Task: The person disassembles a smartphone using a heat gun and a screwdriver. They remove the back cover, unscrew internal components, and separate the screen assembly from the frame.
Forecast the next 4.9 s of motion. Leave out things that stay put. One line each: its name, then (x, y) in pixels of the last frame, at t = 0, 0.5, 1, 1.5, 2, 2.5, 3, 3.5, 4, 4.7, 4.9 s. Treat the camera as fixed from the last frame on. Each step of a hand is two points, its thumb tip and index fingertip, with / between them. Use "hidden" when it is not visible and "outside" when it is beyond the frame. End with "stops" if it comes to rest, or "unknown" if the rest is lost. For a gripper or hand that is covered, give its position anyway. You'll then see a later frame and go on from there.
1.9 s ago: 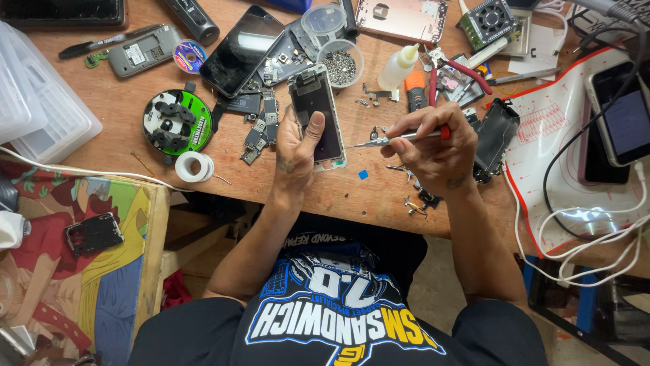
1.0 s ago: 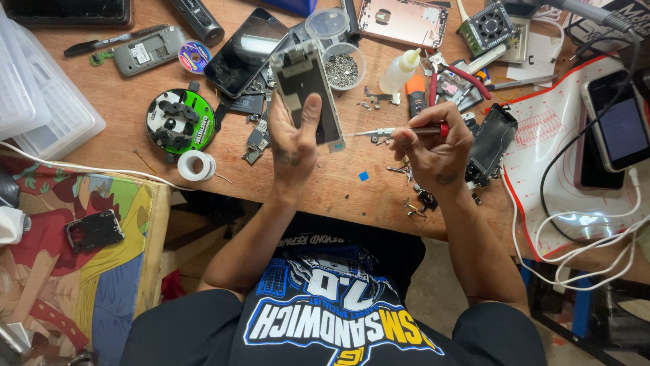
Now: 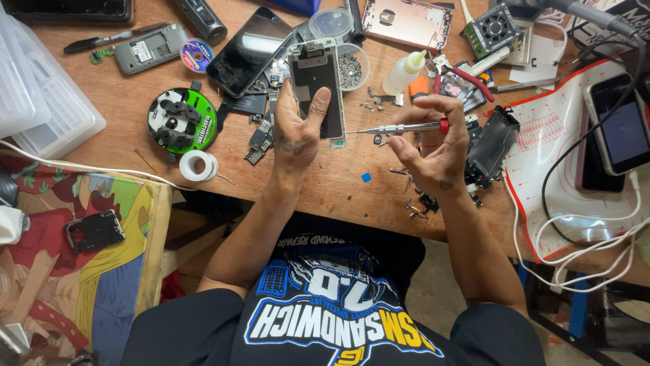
smartphone screen assembly: (316, 91) (315, 92) (315, 92) (312, 90) (267, 81) (259, 82) (279, 82) (292, 84) (316, 94) (360, 112) (355, 114)
silver precision screwdriver with red cap: (401, 128) (400, 128) (400, 126) (417, 118) (368, 129) (310, 141) (352, 91) (354, 83) (436, 202) (581, 327) (574, 292)
left hand: (329, 91)/(321, 71) (328, 91)/(320, 71) (327, 91)/(320, 71) (320, 90)/(316, 74) (260, 82)/(260, 70) (250, 79)/(249, 65) (272, 79)/(267, 56) (290, 81)/(287, 64) (320, 80)/(323, 64) (370, 104)/(373, 93) (363, 106)/(368, 93)
right hand: (397, 137)/(418, 109) (398, 130)/(418, 104) (395, 132)/(419, 93) (408, 117)/(439, 88) (363, 134)/(360, 115) (322, 152)/(314, 138) (349, 91)/(354, 89) (362, 90)/(354, 66) (420, 284)/(426, 274) (484, 274)/(460, 241) (470, 307)/(434, 257)

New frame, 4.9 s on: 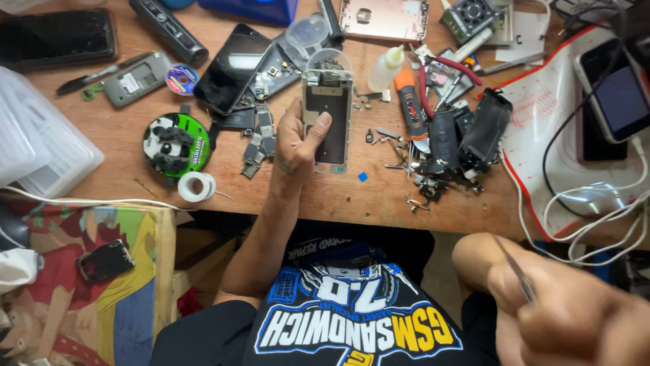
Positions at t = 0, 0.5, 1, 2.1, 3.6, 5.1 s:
smartphone screen assembly: (327, 120) (314, 119) (303, 113) stops
silver precision screwdriver with red cap: (526, 285) (395, 121) (388, 124) stops
left hand: (332, 111)/(337, 97) (321, 117)/(321, 95) (321, 122)/(309, 92) (320, 122)/(309, 93) (328, 123)/(314, 93) (327, 121)/(313, 90)
right hand: (422, 311)/(395, 260) (386, 123)/(389, 116) (377, 128)/(398, 114) (371, 129)/(393, 117) (375, 127)/(372, 116) (374, 129)/(376, 116)

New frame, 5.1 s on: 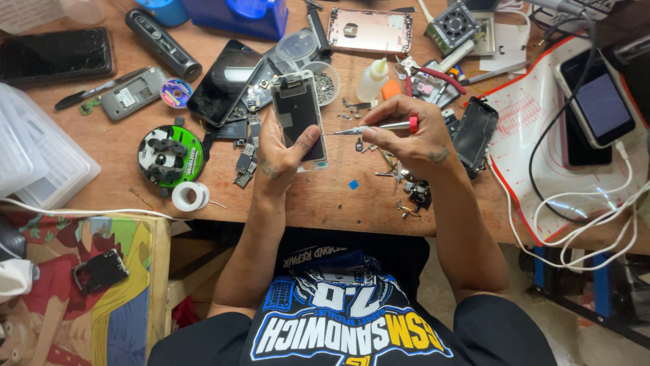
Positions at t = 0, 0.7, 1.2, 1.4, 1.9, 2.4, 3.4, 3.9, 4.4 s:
smartphone screen assembly: (300, 120) (286, 114) (290, 115) (292, 115) (294, 116) (290, 115) (295, 120) stops
silver precision screwdriver with red cap: (376, 128) (388, 107) (380, 107) (368, 115) (363, 120) (341, 109) (366, 96) (368, 119) (367, 120)
left hand: (320, 129)/(306, 99) (296, 116)/(287, 94) (299, 118)/(291, 94) (302, 118)/(293, 94) (303, 118)/(295, 94) (298, 116)/(290, 94) (309, 121)/(302, 100) (305, 120)/(303, 103) (306, 122)/(304, 105)
right hand: (366, 135)/(368, 122) (383, 112)/(387, 100) (378, 111)/(375, 106) (366, 112)/(363, 104) (363, 111)/(366, 110) (342, 104)/(348, 98) (361, 93)/(355, 101) (364, 115)/(389, 111) (362, 118)/(387, 115)

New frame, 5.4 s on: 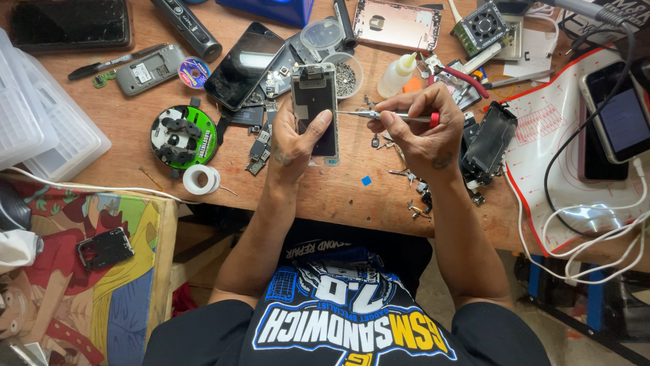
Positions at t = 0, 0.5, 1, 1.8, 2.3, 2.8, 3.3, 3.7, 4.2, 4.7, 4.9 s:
smartphone screen assembly: (315, 114) (315, 115) (315, 114) (313, 112) (307, 109) (308, 111) (311, 110) (333, 112) (356, 154) (317, 125) (316, 130)
silver precision screwdriver with red cap: (392, 116) (392, 116) (392, 114) (390, 113) (393, 110) (391, 112) (386, 98) (389, 108) (400, 109) (375, 116) (392, 124)
left hand: (329, 114)/(326, 94) (333, 118)/(326, 93) (333, 116)/(327, 94) (330, 113)/(324, 93) (322, 106)/(313, 89) (319, 109)/(315, 91) (314, 110)/(314, 90) (289, 112)/(296, 90) (357, 145)/(364, 142) (326, 124)/(325, 105) (327, 129)/(323, 107)
right hand: (389, 112)/(414, 109) (386, 109)/(398, 107) (384, 119)/(400, 91) (385, 117)/(396, 105) (384, 110)/(393, 104) (386, 112)/(395, 106) (379, 114)/(376, 102) (367, 127)/(376, 126) (369, 120)/(377, 108) (371, 123)/(374, 107) (385, 127)/(387, 120)

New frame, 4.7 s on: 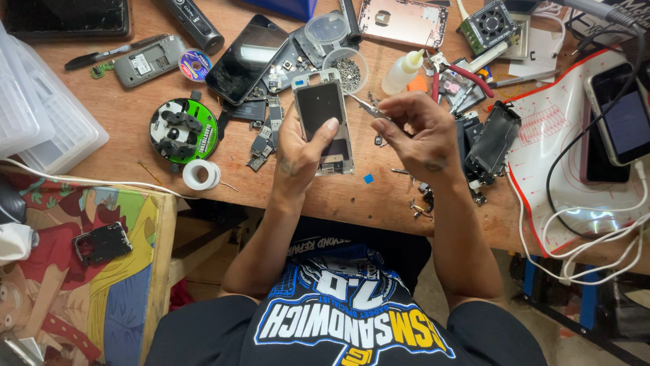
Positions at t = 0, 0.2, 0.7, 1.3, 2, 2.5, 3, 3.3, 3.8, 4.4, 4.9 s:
smartphone screen assembly: (323, 122) (322, 127) (321, 128) (324, 136) (326, 136) (328, 133) (329, 131) (327, 133) (324, 143) (327, 150) (328, 151)
silver precision screwdriver with red cap: (382, 115) (399, 123) (396, 133) (386, 139) (389, 142) (390, 142) (397, 139) (395, 123) (393, 143) (405, 152) (405, 153)
left hand: (333, 121)/(331, 102) (334, 126)/(330, 104) (333, 127)/(328, 103) (337, 134)/(332, 104) (339, 133)/(336, 110) (349, 135)/(338, 108) (352, 136)/(341, 107) (352, 135)/(338, 107) (338, 142)/(334, 116) (344, 153)/(336, 121) (344, 156)/(338, 124)
right hand: (378, 121)/(382, 106) (392, 126)/(394, 119) (385, 136)/(386, 129) (388, 135)/(388, 136) (383, 139)/(384, 137) (384, 141)/(383, 136) (394, 142)/(396, 135) (392, 124)/(401, 118) (394, 142)/(438, 114) (407, 151)/(455, 129) (406, 152)/(451, 130)

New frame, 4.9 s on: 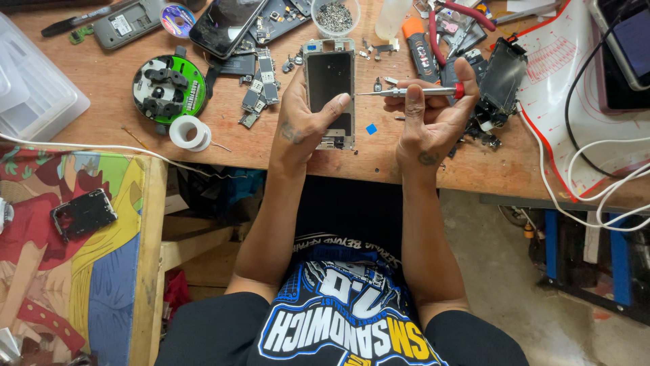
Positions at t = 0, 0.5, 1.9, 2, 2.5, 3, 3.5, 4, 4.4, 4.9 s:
smartphone screen assembly: (330, 95) (328, 94) (327, 91) (328, 91) (317, 84) (316, 84) (317, 84) (318, 89) (318, 89) (310, 86)
silver precision screwdriver with red cap: (412, 93) (409, 93) (408, 91) (407, 90) (429, 87) (409, 118) (410, 116) (402, 118) (401, 102) (374, 35)
left hand: (348, 97)/(339, 66) (346, 96)/(336, 66) (346, 95)/(336, 64) (347, 95)/(336, 64) (332, 84)/(323, 64) (328, 83)/(318, 63) (329, 84)/(319, 61) (331, 87)/(322, 66) (331, 87)/(323, 66) (322, 82)/(312, 60)
right hand: (413, 87)/(460, 62) (406, 95)/(455, 66) (402, 93)/(458, 60) (404, 90)/(463, 58) (432, 81)/(474, 49) (401, 119)/(403, 113) (399, 118)/(402, 111) (404, 122)/(401, 112) (400, 106)/(405, 98) (370, 42)/(380, 39)

